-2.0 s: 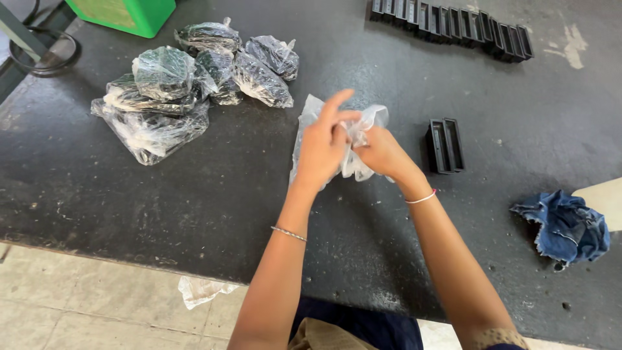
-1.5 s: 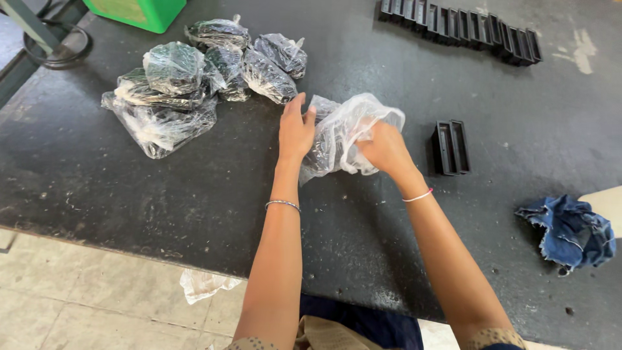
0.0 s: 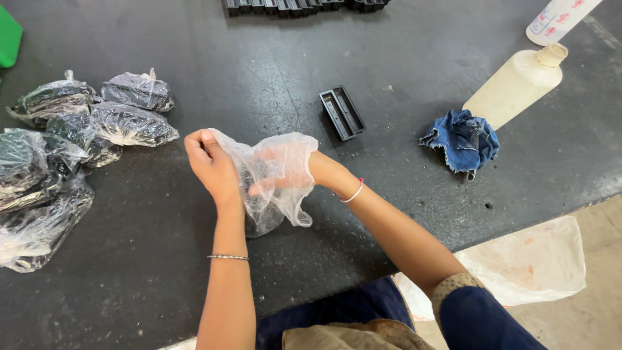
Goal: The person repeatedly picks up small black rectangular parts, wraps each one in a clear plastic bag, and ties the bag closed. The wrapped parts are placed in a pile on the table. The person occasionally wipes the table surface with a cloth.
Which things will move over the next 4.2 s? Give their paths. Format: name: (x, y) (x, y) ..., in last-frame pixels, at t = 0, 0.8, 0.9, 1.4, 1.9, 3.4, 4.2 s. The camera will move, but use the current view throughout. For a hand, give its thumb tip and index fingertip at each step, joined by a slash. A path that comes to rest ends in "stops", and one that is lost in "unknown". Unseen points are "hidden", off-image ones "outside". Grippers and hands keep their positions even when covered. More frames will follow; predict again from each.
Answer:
clear plastic bag: (270, 180) (190, 167) (187, 168) (162, 177) (162, 177) (257, 185) (203, 155)
black rectangular part: hidden (283, 151) (288, 149) (286, 143) (290, 131) (313, 121) (313, 121)
black rectangular part: hidden (297, 166) (298, 166) (370, 113) (363, 102) (366, 108) (366, 108)
small crumpled plastic wrap: hidden (334, 177) (339, 176) (407, 151) (385, 134) hidden hidden
left hand: (205, 135)/(211, 138) (107, 171)/(94, 169) (116, 173)/(82, 166) (239, 132)/(225, 116) (311, 148)/(290, 131) (250, 164)/(263, 162) outside
right hand: (256, 196)/(252, 164) (307, 145)/(311, 138) (315, 154)/(319, 141) (396, 126)/(402, 122) (380, 128)/(377, 114) (260, 207)/(245, 168) (191, 167)/(193, 138)

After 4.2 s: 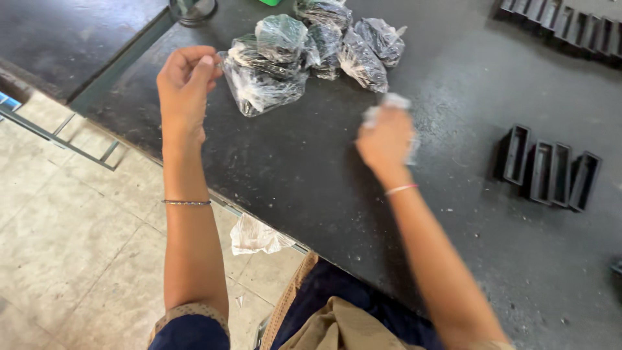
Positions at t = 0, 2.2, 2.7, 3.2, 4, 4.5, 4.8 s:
knotted plastic bag of black parts: (281, 37) hidden hidden (410, 113) (430, 133) (410, 139) (407, 149)
right hand: (369, 118)/(389, 97) outside outside outside (434, 148)/(460, 131) (418, 148)/(432, 135) (411, 156)/(428, 144)

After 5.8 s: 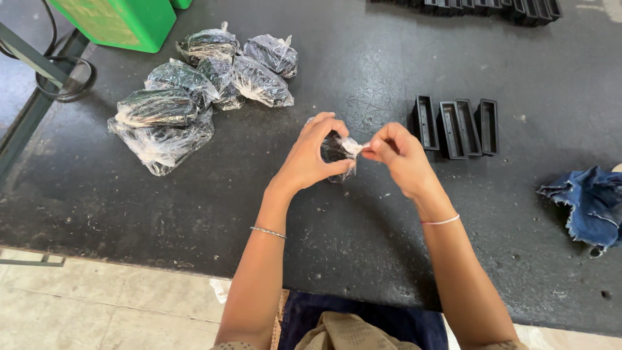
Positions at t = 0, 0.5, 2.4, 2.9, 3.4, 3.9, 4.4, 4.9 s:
knotted plastic bag of black parts: (337, 156) (340, 160) hidden (319, 142) (323, 154) (330, 141) (334, 155) (334, 159)
left hand: (350, 166)/(344, 134) (350, 155)/(346, 141) (335, 139)/(338, 126) (316, 163)/(318, 151) (326, 147)/(325, 141) (316, 125)/(322, 128) (325, 117)/(332, 122) (334, 134)/(330, 127)
right hand: (374, 141)/(374, 145) (380, 135)/(370, 138) (320, 166)/(314, 149) (331, 176)/(331, 157) (337, 165)/(339, 154) (335, 165)/(333, 154) (346, 146)/(346, 134) (341, 152)/(344, 142)

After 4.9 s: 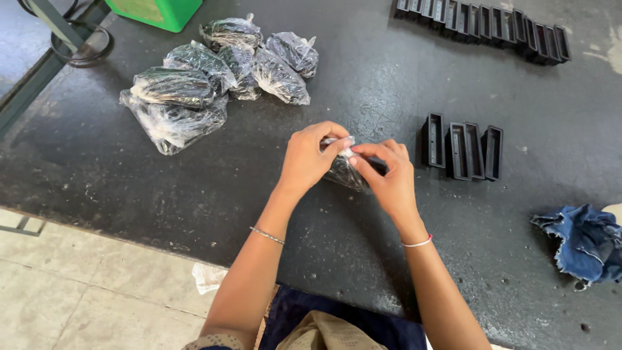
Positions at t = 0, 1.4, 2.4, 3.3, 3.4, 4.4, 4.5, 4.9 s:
left hand: (348, 142)/(345, 135) (344, 157)/(355, 154) (347, 164)/(350, 162) (347, 153)/(347, 144) (349, 156)/(348, 146) (342, 147)/(337, 126) (347, 159)/(340, 131) (338, 156)/(336, 135)
right hand: (353, 160)/(357, 151) (364, 157)/(367, 154) (367, 154)/(371, 155) (367, 152)/(372, 149) (368, 151)/(372, 148) (378, 145)/(372, 146) (380, 145)/(374, 146) (389, 140)/(376, 142)

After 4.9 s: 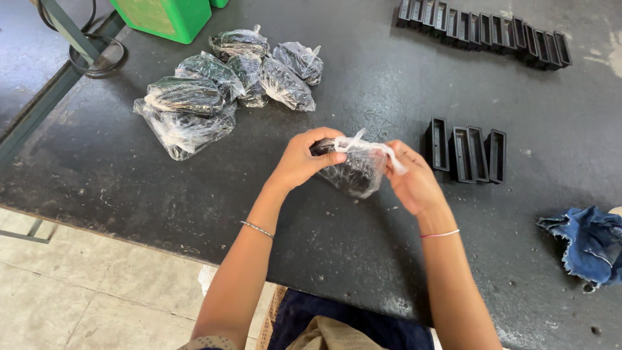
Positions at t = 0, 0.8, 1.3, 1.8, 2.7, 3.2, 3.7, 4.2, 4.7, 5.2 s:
knotted plastic bag of black parts: (353, 166) (340, 182) (335, 187) (332, 189) (333, 185) (327, 172) (329, 147) (326, 161) (322, 162) (304, 138)
left hand: (346, 159)/(343, 139) (344, 172)/(336, 138) (342, 176)/(333, 141) (343, 175)/(336, 153) (340, 155)/(338, 158) (323, 134)/(323, 144) (322, 129)/(309, 111) (329, 131)/(326, 122) (316, 125)/(313, 123) (263, 106)/(263, 107)
right hand: (395, 143)/(382, 146) (357, 148)/(360, 140) (351, 146)/(347, 133) (352, 150)/(344, 136) (366, 121)/(372, 121) (356, 143)/(351, 143) (344, 115)/(342, 121) (330, 141)/(331, 119) (334, 132)/(338, 129) (351, 143)/(355, 138)

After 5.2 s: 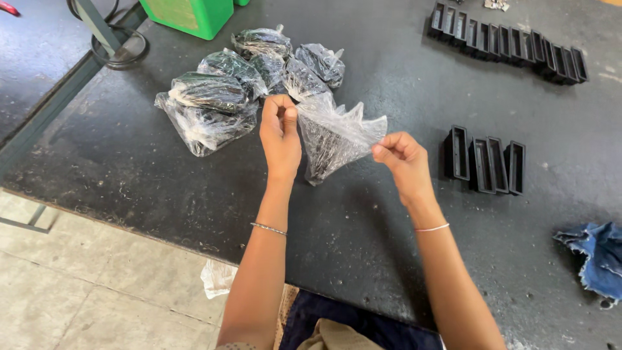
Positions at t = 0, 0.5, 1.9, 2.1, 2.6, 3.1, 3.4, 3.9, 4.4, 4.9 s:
knotted plastic bag of black parts: (330, 141) (347, 147) (371, 177) (374, 177) (366, 188) (357, 194) (354, 199) (351, 201) (354, 195) (356, 175)
left hand: (292, 107)/(293, 108) (332, 119)/(330, 121) (349, 136)/(343, 128) (358, 145)/(352, 133) (347, 143)/(344, 144) (337, 131)/(338, 135) (370, 174)/(356, 162) (367, 186)/(357, 181) (363, 182)/(358, 169) (345, 159)/(338, 152)
right hand: (376, 148)/(381, 144) (386, 127)/(381, 114) (410, 190)/(411, 178) (402, 183)/(394, 168) (388, 186)/(383, 170) (373, 197)/(379, 178) (371, 206)/(378, 190) (371, 211)/(377, 186) (378, 214)/(384, 195) (415, 182)/(424, 178)

